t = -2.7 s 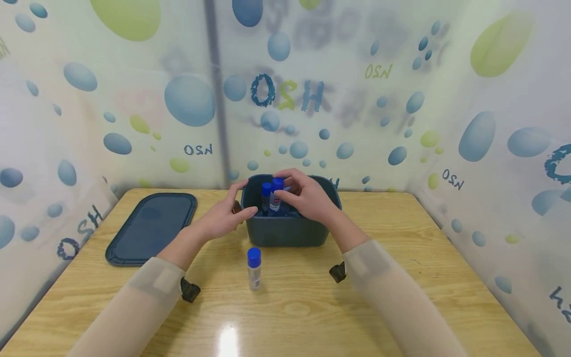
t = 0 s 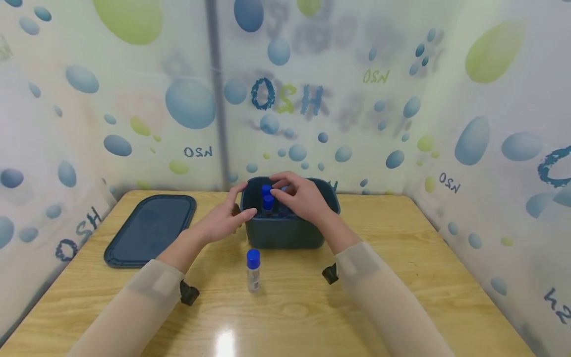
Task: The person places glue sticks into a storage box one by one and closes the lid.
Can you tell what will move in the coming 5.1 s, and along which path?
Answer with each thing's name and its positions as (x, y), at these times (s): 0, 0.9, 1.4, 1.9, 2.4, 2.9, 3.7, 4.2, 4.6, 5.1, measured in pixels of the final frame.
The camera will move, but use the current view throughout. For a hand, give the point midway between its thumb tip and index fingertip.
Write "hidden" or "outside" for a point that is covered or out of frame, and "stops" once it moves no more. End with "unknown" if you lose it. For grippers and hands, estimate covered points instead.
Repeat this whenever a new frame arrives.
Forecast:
white glue stick with blue cap: (254, 270) (254, 270) (254, 269) (254, 270) (263, 260) (286, 226) (302, 191) (295, 198) (291, 197) (290, 200)
right hand: (266, 186) (250, 247) (248, 258) (247, 260) (258, 248) (284, 211) (300, 176) (291, 184) (286, 184) (285, 191)

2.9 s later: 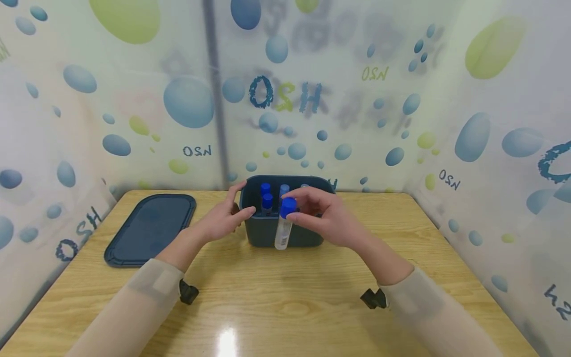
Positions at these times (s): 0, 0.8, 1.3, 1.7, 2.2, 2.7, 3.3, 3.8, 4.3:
white glue stick with blue cap: (285, 224) (301, 190) (294, 197) (290, 195) (289, 199) (288, 204) stops
right hand: (282, 210) (298, 174) (290, 182) (285, 183) (284, 190) (282, 198) stops

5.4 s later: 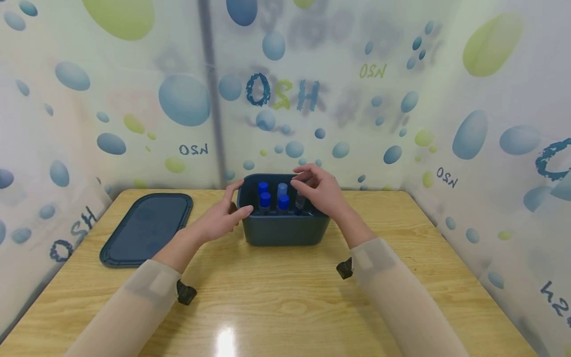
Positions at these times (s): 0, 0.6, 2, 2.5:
left hand: (243, 194) (243, 193) (220, 194) (151, 221)
right hand: (288, 178) (321, 189) (326, 197) (326, 197)

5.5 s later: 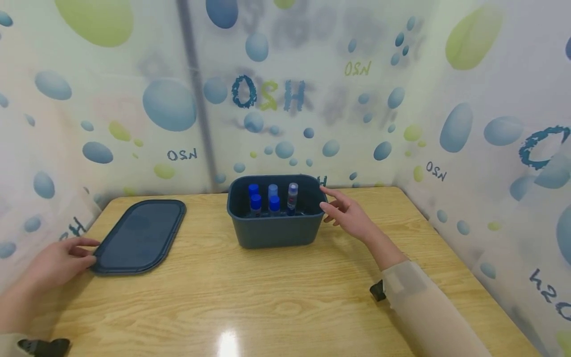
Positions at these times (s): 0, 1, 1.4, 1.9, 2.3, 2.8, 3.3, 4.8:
dark blue storage box lid: (140, 236) (140, 230) (147, 219) (172, 188) (200, 177) (231, 164) (250, 159) (277, 168)
left hand: (89, 251) (101, 239) (108, 225) (129, 201) (162, 183) (197, 168) (217, 161) (235, 171)
right hand: (316, 196) (316, 196) (316, 195) (316, 196) (316, 196) (316, 196) (316, 194) (314, 165)

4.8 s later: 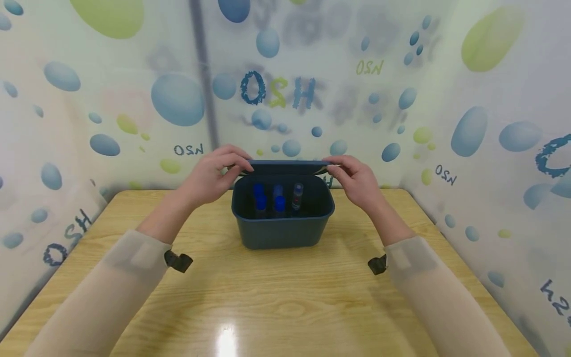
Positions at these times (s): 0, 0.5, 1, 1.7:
dark blue storage box lid: (285, 167) (283, 178) (282, 191) hidden
left hand: (243, 169) (239, 182) (238, 210) unknown
right hand: (323, 165) (324, 181) (322, 206) unknown

